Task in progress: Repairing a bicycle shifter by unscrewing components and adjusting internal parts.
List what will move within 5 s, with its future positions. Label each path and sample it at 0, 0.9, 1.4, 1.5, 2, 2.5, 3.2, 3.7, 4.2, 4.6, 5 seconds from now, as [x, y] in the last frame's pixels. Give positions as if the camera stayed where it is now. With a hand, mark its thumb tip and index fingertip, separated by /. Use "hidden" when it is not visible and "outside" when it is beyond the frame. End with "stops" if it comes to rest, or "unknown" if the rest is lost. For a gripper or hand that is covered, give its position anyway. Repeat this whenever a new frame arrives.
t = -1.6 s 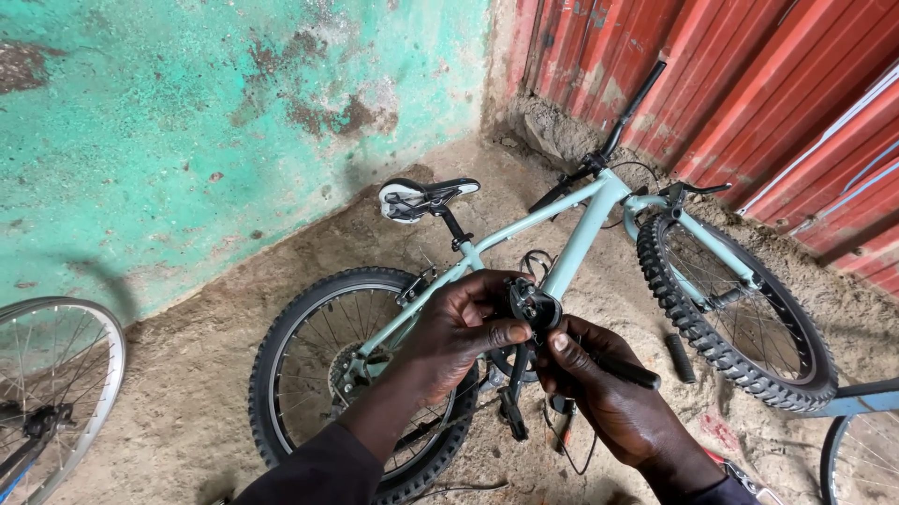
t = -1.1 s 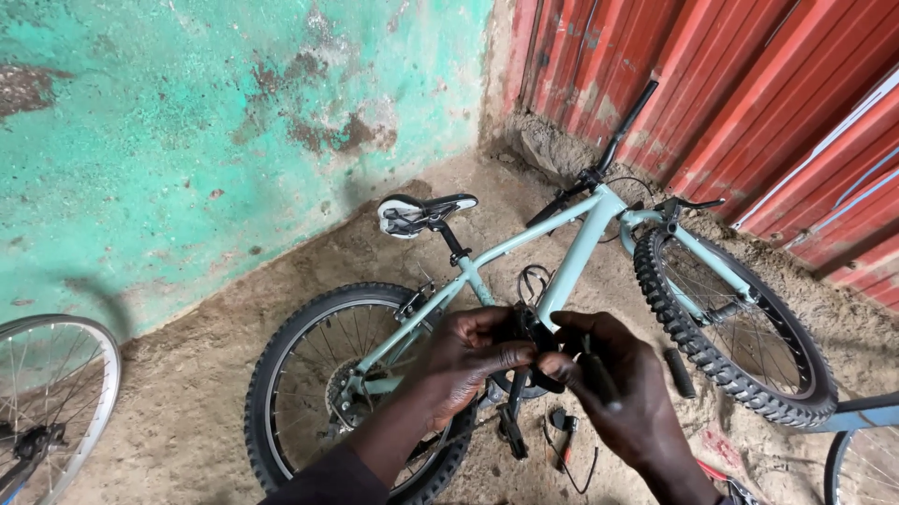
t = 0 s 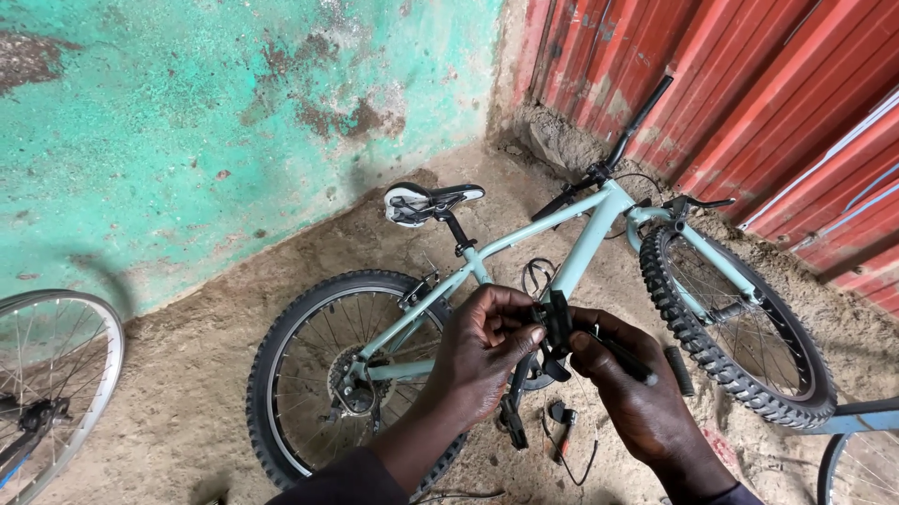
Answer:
black bicycle shifter: [555, 325] [556, 324] [558, 327] [558, 329] [559, 331] [556, 330] [551, 334] [544, 339] [544, 343] stops
black-handled screwdriver: [615, 351] [621, 354] [620, 351] [619, 351] [619, 353] [614, 352] [596, 368] [588, 371] [587, 375] [579, 377] [573, 377]
left hand: [543, 342]/[529, 315] [537, 336]/[526, 310] [540, 338]/[529, 311] [540, 337]/[530, 311] [541, 339]/[531, 314] [538, 339]/[528, 312] [523, 326]/[534, 304] [519, 331]/[533, 304] [515, 335]/[533, 307] [521, 325]/[538, 309] [517, 321]/[534, 313]
right hand: [577, 343]/[554, 330] [579, 346]/[557, 329] [582, 355]/[560, 324] [579, 358]/[559, 323] [577, 365]/[561, 321] [573, 358]/[558, 320] [543, 371]/[559, 310] [541, 377]/[558, 319] [549, 387]/[549, 315] [551, 388]/[547, 321] [577, 405]/[545, 318]

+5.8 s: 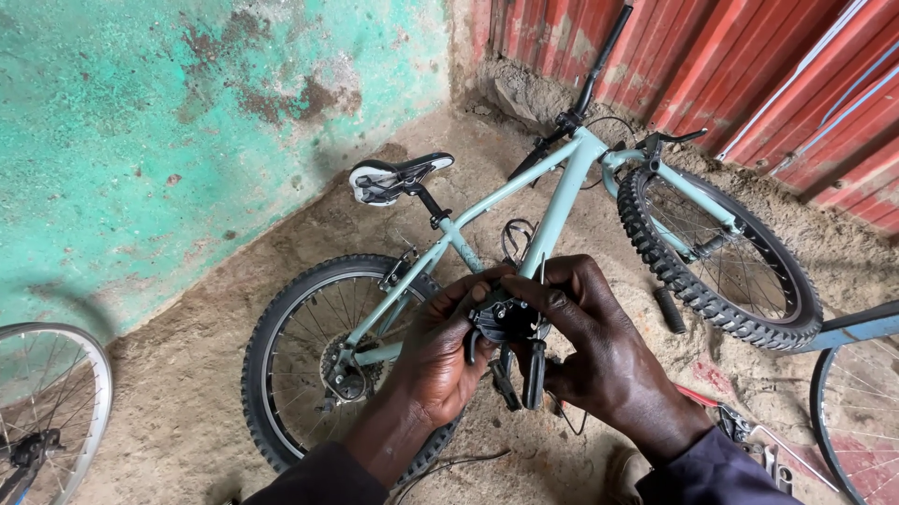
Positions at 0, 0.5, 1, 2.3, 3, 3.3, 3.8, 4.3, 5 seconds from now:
black bicycle shifter: [501, 317] [505, 314] [502, 315] [525, 304] [531, 299] [529, 297] [523, 298] [521, 297] [507, 287]
black-handled screwdriver: [538, 348] [544, 350] [540, 352] [565, 345] [573, 346] [571, 346] [567, 348] [567, 346] [615, 317]
left hand: [484, 292]/[503, 276] [487, 300]/[502, 276] [486, 295]/[505, 275] [495, 310]/[508, 270] [507, 320]/[508, 283] [506, 316]/[506, 279] [490, 305]/[511, 279] [498, 314]/[506, 292] [475, 297]/[483, 279]
right hand: [533, 366]/[508, 287] [528, 358]/[517, 289] [530, 360]/[511, 287] [513, 351]/[529, 285] [511, 344]/[533, 284] [505, 344]/[530, 279] [505, 351]/[533, 274] [508, 352]/[531, 276] [571, 293]/[555, 298]

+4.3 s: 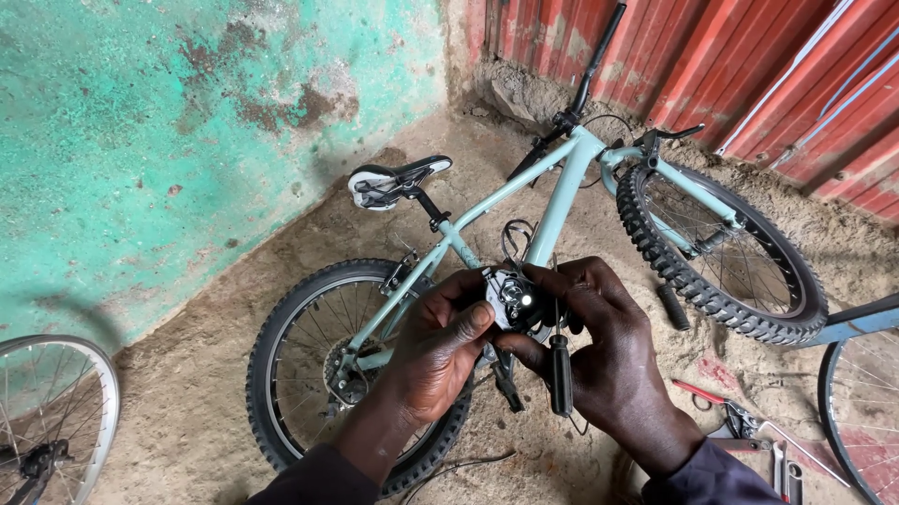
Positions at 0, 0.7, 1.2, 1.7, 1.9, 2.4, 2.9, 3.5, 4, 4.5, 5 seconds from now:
black-handled screwdriver: [559, 345] [606, 316] [606, 319] [585, 336] [576, 338] [574, 333] [593, 327] [573, 342] [583, 328] [581, 339] [566, 344]
left hand: [490, 315]/[498, 292] [468, 299]/[476, 280] [468, 298]/[476, 279] [478, 309]/[482, 278] [481, 309]/[483, 279] [481, 308]/[481, 283] [491, 316]/[487, 273] [480, 312]/[481, 286] [494, 330]/[490, 276] [497, 335]/[492, 276] [490, 327]/[493, 276]
right hand: [501, 352]/[522, 276] [563, 293]/[547, 298] [559, 296]/[547, 302] [543, 314]/[527, 307] [537, 317]/[519, 303] [541, 313]/[525, 294] [550, 299]/[535, 302] [513, 352]/[519, 315] [512, 345]/[541, 293] [514, 348]/[541, 313] [512, 356]/[526, 317]

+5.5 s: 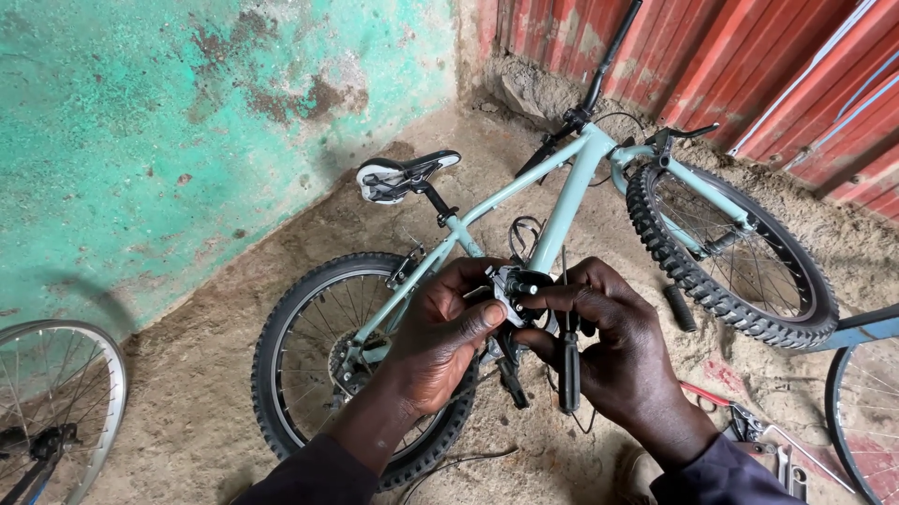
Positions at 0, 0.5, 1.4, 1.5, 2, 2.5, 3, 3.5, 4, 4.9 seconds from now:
black bicycle shifter: [517, 293] [508, 284] [526, 292] [531, 296] [515, 287] [499, 278] [500, 283] [501, 286] [496, 278] [486, 266]
black-handled screwdriver: [569, 339] [599, 321] hidden hidden hidden hidden hidden hidden hidden hidden
small silver metal plate: hidden hidden hidden hidden hidden [557, 278] [552, 275] [554, 274] [536, 268] [527, 253]
left hand: [499, 317]/[500, 272] [489, 307]/[490, 271] [502, 299]/[513, 290] [509, 305]/[510, 299] [492, 297]/[485, 302] [481, 301]/[487, 267] [486, 305]/[491, 259] [494, 314]/[492, 265] [486, 308]/[487, 265] [479, 296]/[475, 250]
right hand: [518, 347]/[527, 312] [547, 314]/[545, 291] [505, 333]/[511, 366] [509, 351]/[532, 379] [504, 365]/[508, 368] [563, 292]/[546, 270] [560, 295]/[550, 268] [557, 293]/[552, 266] [542, 299]/[543, 248] [548, 287]/[548, 266]

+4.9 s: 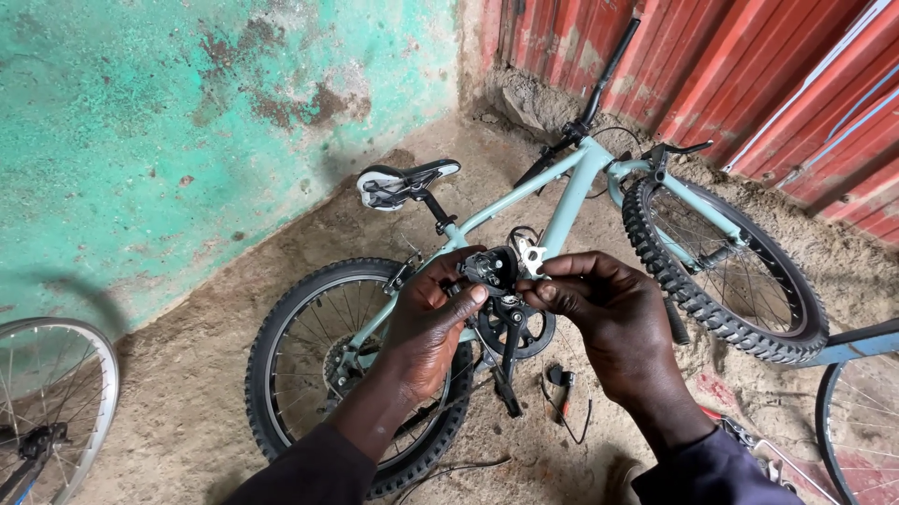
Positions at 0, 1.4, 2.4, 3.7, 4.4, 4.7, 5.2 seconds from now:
black bicycle shifter: [489, 269] [494, 276] [495, 283] [496, 283] [503, 284] [503, 284] [496, 281]
small silver metal plate: [530, 258] [512, 283] [506, 280] [509, 279] [505, 282] stops
left hand: [482, 298]/[478, 254] [488, 293]/[483, 246] [489, 306]/[494, 265] [491, 297]/[492, 255] [498, 302]/[498, 255] [498, 303]/[498, 256] [486, 303]/[491, 269]
right hand: [549, 291]/[550, 271] [532, 297]/[537, 289] [530, 304]/[529, 296] [523, 309]/[530, 301] [518, 313]/[516, 301] [519, 316]/[513, 302] [522, 324]/[527, 295]

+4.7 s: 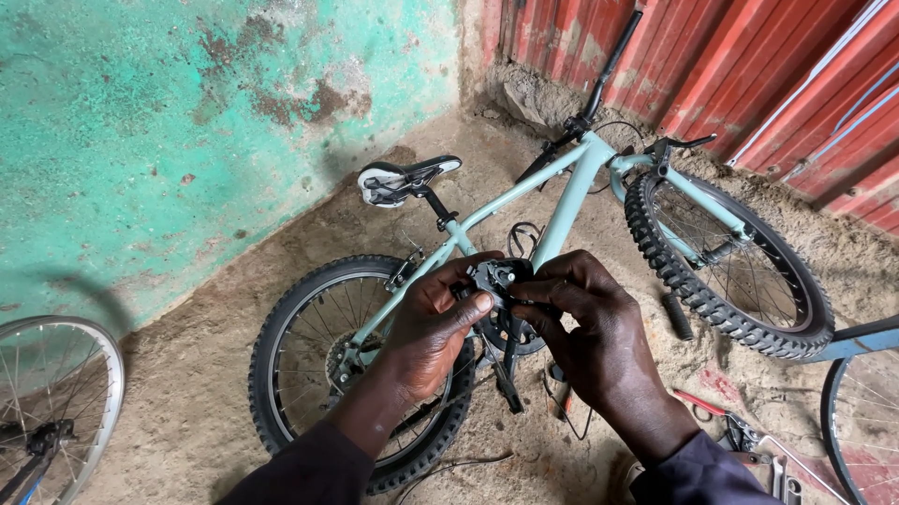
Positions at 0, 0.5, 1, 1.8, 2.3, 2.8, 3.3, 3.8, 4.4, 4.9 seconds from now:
black bicycle shifter: [501, 279] [494, 276] [499, 278] [497, 278] [501, 280] [499, 277] [496, 275] [489, 281] stops
left hand: [496, 298]/[497, 250] [484, 298]/[490, 263] [489, 304]/[497, 257] [484, 304]/[498, 255] [492, 307]/[501, 265] [484, 307]/[491, 282] [484, 297]/[490, 277] [493, 291]/[493, 277] [485, 288]/[484, 267] [490, 294]/[490, 263]
right hand: [517, 311]/[512, 296] [521, 319]/[526, 289] [532, 302]/[529, 290] [521, 326]/[531, 295] [517, 329]/[519, 302] [517, 330]/[506, 304] [514, 327]/[501, 298] [506, 333]/[496, 306] [499, 329]/[505, 295] [507, 327]/[516, 306]

